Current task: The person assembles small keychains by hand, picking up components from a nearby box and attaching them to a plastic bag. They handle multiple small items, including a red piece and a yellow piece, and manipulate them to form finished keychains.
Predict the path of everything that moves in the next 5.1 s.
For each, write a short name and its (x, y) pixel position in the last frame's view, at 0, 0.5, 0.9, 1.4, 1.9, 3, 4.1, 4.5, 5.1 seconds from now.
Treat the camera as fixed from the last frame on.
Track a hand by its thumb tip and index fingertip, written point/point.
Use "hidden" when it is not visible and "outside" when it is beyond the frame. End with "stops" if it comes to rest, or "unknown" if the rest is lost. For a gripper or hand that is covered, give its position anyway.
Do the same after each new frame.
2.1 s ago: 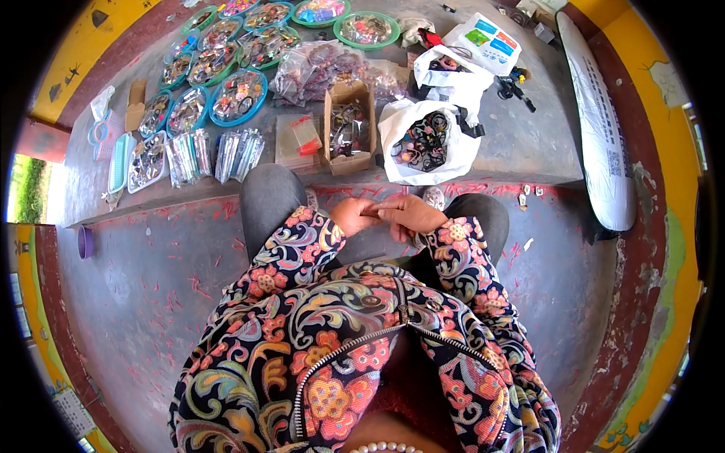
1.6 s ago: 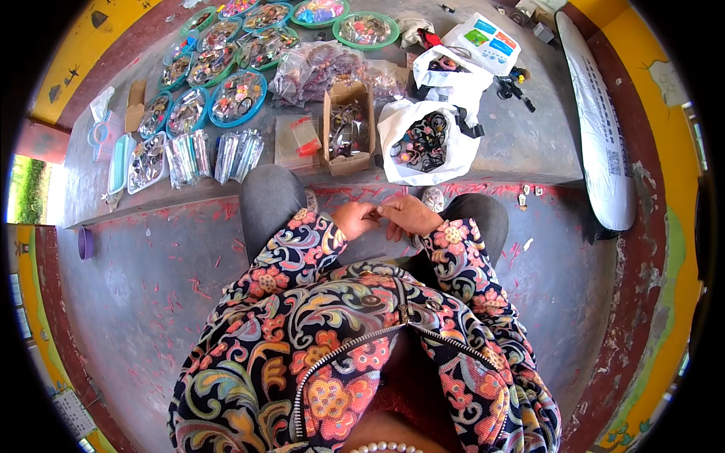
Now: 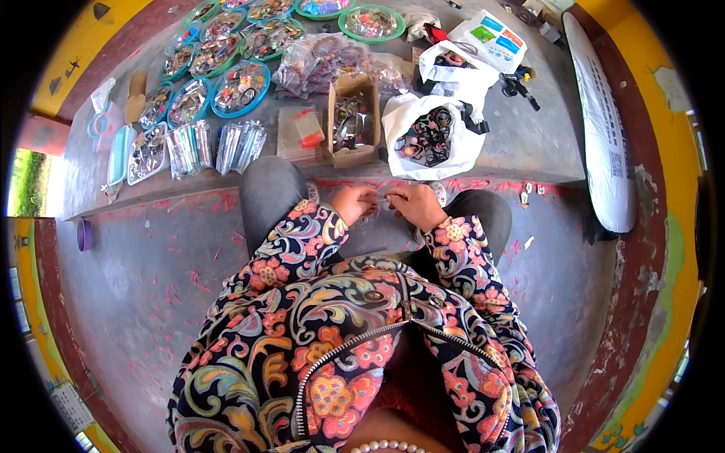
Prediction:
small clear zip bag with red strip: (382, 204) (378, 196) (368, 194) (375, 202) (373, 202) (374, 196) (379, 209) (376, 210) (367, 201)
colorful elastic bands with flower charm: hidden hidden hidden hidden hidden (440, 124) (393, 181) (388, 186) (393, 181)
left hand: (371, 203)/(378, 194) (373, 192)/(376, 189) (366, 190)/(368, 188) (371, 199)/(373, 197) (372, 200)/(376, 199) (372, 192)/(374, 192) (384, 202)/(388, 203) (374, 206)/(380, 202) (360, 188)/(373, 191)
right hand: (392, 198)/(388, 196) (384, 209)/(384, 205) (413, 172)/(408, 170) (424, 150)/(426, 150) (421, 152)/(425, 154) (449, 121)/(446, 118) (403, 169)/(399, 166) (396, 179)/(388, 169) (399, 170)/(395, 169)

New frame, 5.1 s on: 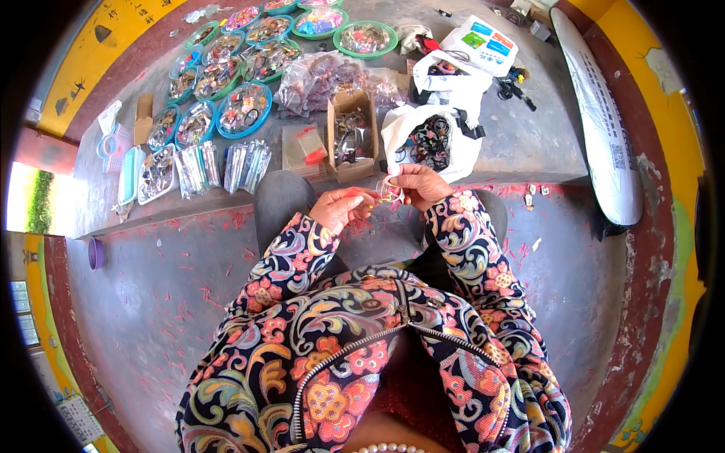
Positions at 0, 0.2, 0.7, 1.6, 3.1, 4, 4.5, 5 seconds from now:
small clear zip bag with red strip: (365, 211) (362, 207) (358, 203) (347, 211) (338, 200) (349, 211) (350, 209) (353, 202)
colorful elastic bands with flower charm: (389, 190) (389, 182) (377, 189) (360, 189) (365, 172) (368, 194) (370, 193) (375, 188)
left hand: (357, 198)/(370, 201) (355, 194)/(366, 195) (356, 190)/(368, 190) (318, 189)/(331, 192) (312, 180)/(325, 179) (322, 189)/(337, 191) stops
right hand: (394, 179)/(390, 179) (395, 174)/(393, 172) (382, 181)/(382, 184) (394, 180)/(393, 181) (413, 157)/(402, 161) (385, 185)/(374, 186) (391, 179)/(381, 187) (401, 166)/(389, 171)

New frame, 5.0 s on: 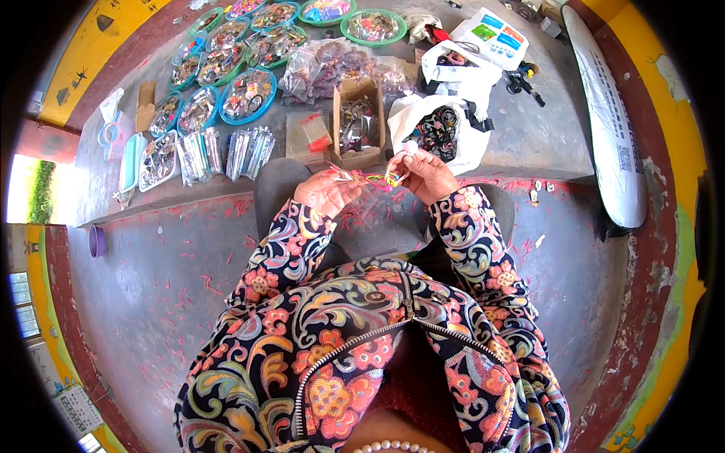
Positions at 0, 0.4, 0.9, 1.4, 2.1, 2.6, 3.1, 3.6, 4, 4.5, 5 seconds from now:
small clear zip bag with red strip: (360, 191) (361, 192) (347, 194) (349, 193) (352, 194) (352, 197) (351, 196) (351, 197) (349, 194) (345, 194) (320, 193)
colorful elastic bands with flower charm: (383, 178) (384, 181) (371, 176) (369, 185) (370, 187) (374, 183) (372, 185) (375, 184) (375, 177) (367, 191) (343, 180)
left hand: (329, 175)/(340, 175) (332, 172)/(338, 173) (323, 173)/(329, 172) (325, 172)/(336, 172) (329, 174)/(338, 175) (331, 174)/(341, 178) (329, 172)/(338, 174) (327, 173)/(335, 173) (324, 170)/(332, 168) (321, 173)/(332, 172) (298, 167)/(309, 164)
right hand: (410, 156)/(397, 161) (407, 156)/(395, 164) (404, 156)/(395, 160) (386, 192)/(381, 175) (383, 186)/(384, 187) (397, 164)/(399, 170) (390, 170)/(392, 177) (401, 161)/(401, 169) (412, 155)/(410, 164) (394, 188)/(388, 184) (392, 184)/(386, 182)

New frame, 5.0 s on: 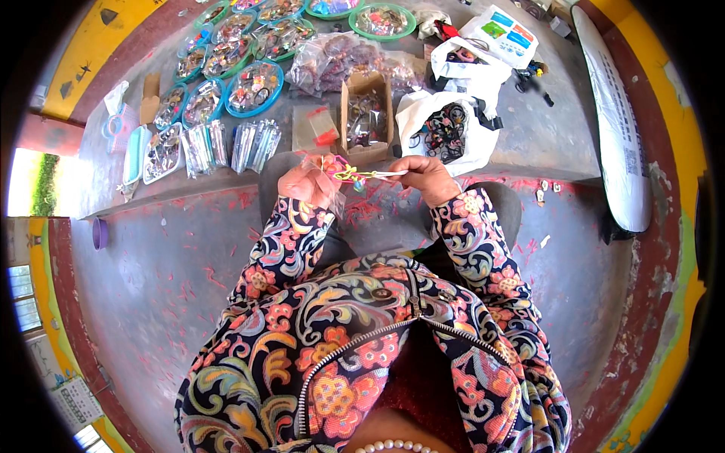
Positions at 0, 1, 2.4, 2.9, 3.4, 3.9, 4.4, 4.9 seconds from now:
small clear zip bag with red strip: (327, 188) (322, 194) (287, 194) (292, 190) (347, 193) (363, 193) (366, 189) (355, 204)
colorful elastic bands with flower charm: (351, 176) (341, 180) (309, 182) (322, 193) (362, 178) (368, 185) (375, 196) (436, 176)
left hand: (305, 161)/(316, 158) (292, 161)/(306, 160) (265, 170)/(279, 170) (279, 177)/(288, 186) (313, 170)/(328, 167) (338, 174)/(358, 177) (343, 185)/(359, 188) (353, 190)/(361, 195)
right hand: (400, 181)/(395, 178) (390, 185)/(381, 188) (403, 179)/(400, 183) (403, 152)/(397, 144) (356, 202)/(369, 168) (371, 214)/(362, 168) (389, 203)/(387, 197) (445, 170)/(436, 170)

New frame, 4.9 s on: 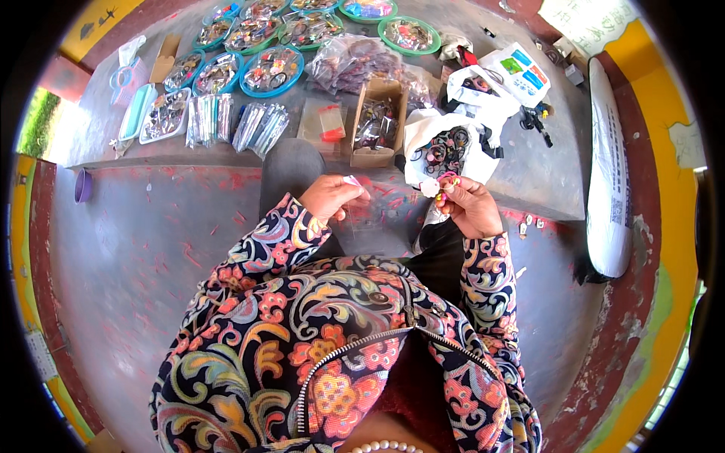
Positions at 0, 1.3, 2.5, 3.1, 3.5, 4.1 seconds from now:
small clear zip bag with red strip: (358, 203) (382, 208) (382, 215) stops
colorful elastic bands with flower charm: (442, 189) (410, 192) (393, 208) (391, 200) (389, 203) (389, 212)
left hand: (358, 189)/(364, 195) (382, 209)/(382, 212) (383, 219)/(384, 212) (387, 215)/(392, 219) (386, 218)/(391, 216) (392, 227)/(397, 217)
right hand: (451, 185)/(442, 184) (406, 198)/(399, 193) (399, 211)/(399, 200) (398, 214)/(399, 203) (403, 213)/(399, 206) (411, 218)/(395, 215)

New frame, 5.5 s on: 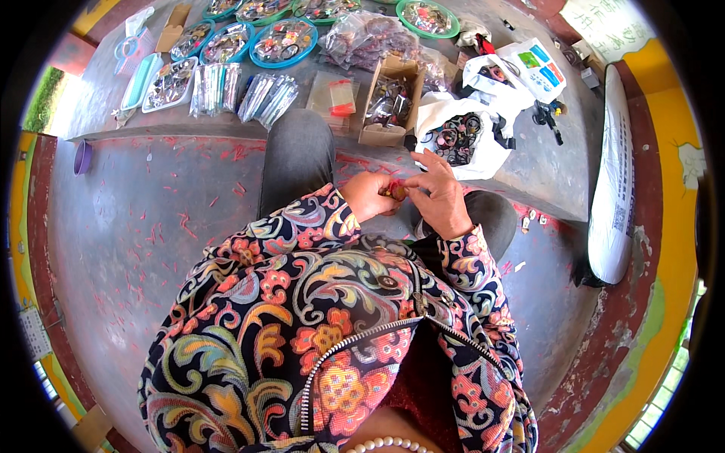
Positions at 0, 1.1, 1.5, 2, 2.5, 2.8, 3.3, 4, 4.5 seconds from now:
small clear zip bag with red strip: (393, 194) (394, 203) (394, 201) (394, 200) (394, 194) (396, 194) (392, 179) (393, 168) (396, 178)
left hand: (398, 205)/(403, 198) (399, 208)/(406, 196) (397, 209)/(404, 197) (396, 208)/(403, 195) (395, 202)/(405, 191) (396, 204)/(406, 191) (393, 181)/(400, 170) (393, 175)/(396, 174) (392, 181)/(392, 181)
right hand: (415, 190)/(410, 185) (408, 210)/(393, 202) (413, 206)/(395, 196) (413, 201)/(399, 189) (410, 193)/(406, 187) (409, 194)/(405, 189) (410, 184)/(414, 173) (407, 182)/(402, 186) (404, 183)/(400, 182)

